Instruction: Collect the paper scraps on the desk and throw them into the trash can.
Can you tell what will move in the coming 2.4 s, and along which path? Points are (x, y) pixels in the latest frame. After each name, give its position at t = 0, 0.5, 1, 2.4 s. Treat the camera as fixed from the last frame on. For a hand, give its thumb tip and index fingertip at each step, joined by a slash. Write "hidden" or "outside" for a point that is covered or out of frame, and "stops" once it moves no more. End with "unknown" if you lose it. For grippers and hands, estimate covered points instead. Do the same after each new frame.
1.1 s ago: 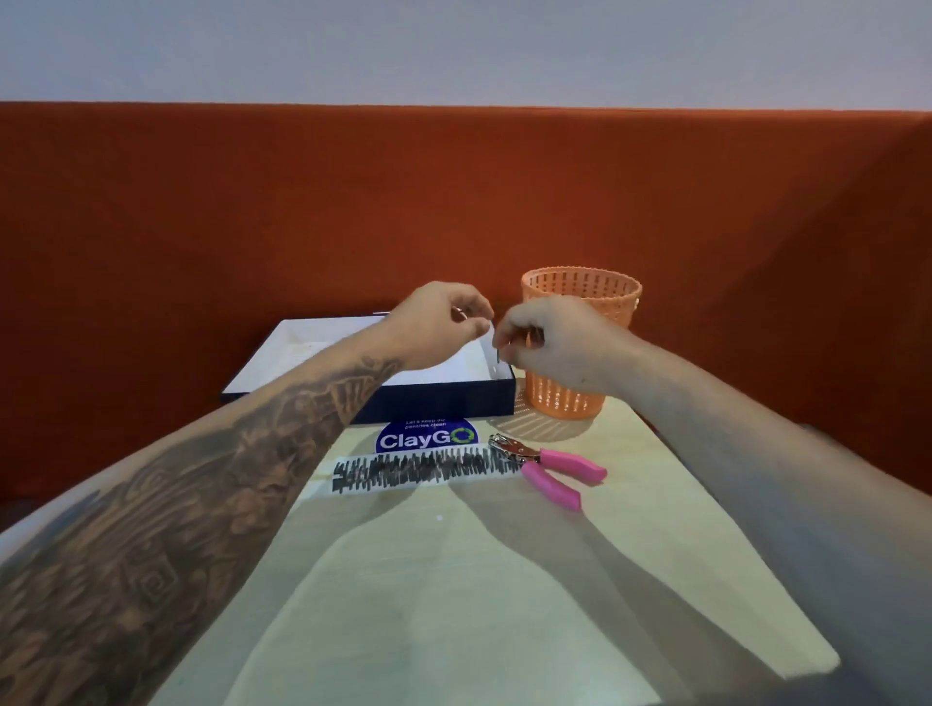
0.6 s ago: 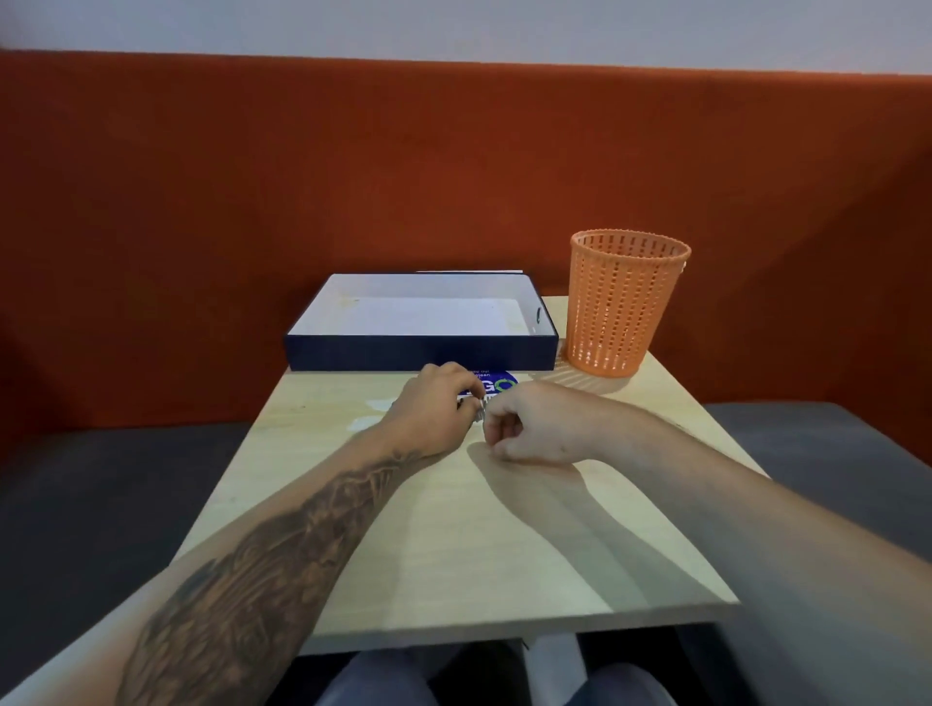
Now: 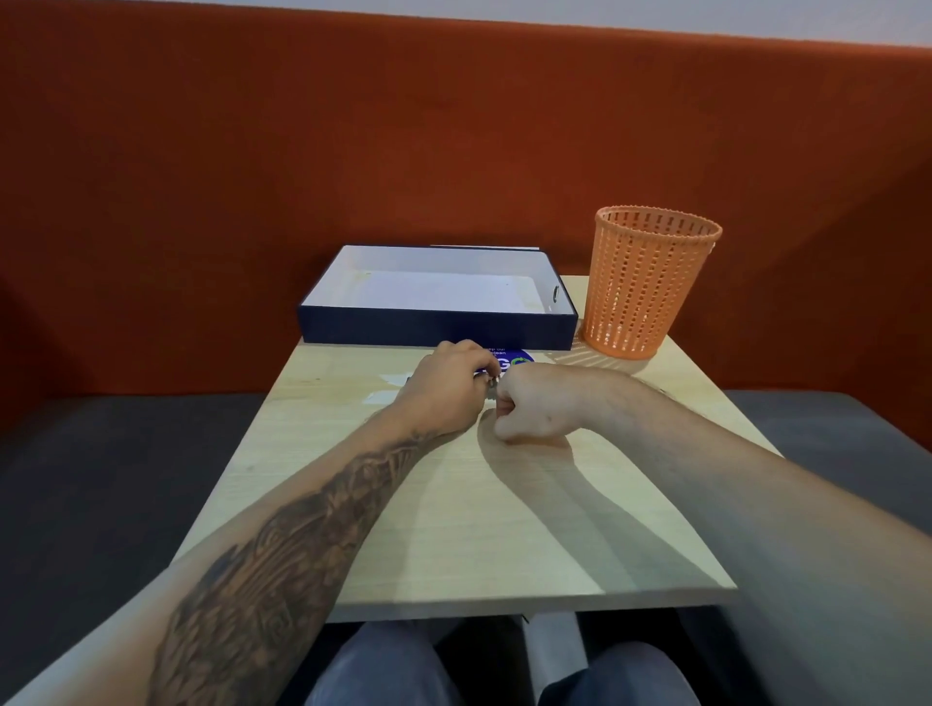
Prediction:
tiny white paper scrap: (492, 393) (527, 377) (623, 209) (647, 209)
left hand: (480, 374)/(497, 376) (473, 366)/(494, 371) (544, 230)/(557, 236) (616, 221)/(620, 215)
right hand: (499, 427)/(515, 431) (528, 382)/(538, 397) (619, 199)/(620, 221) (649, 203)/(653, 205)

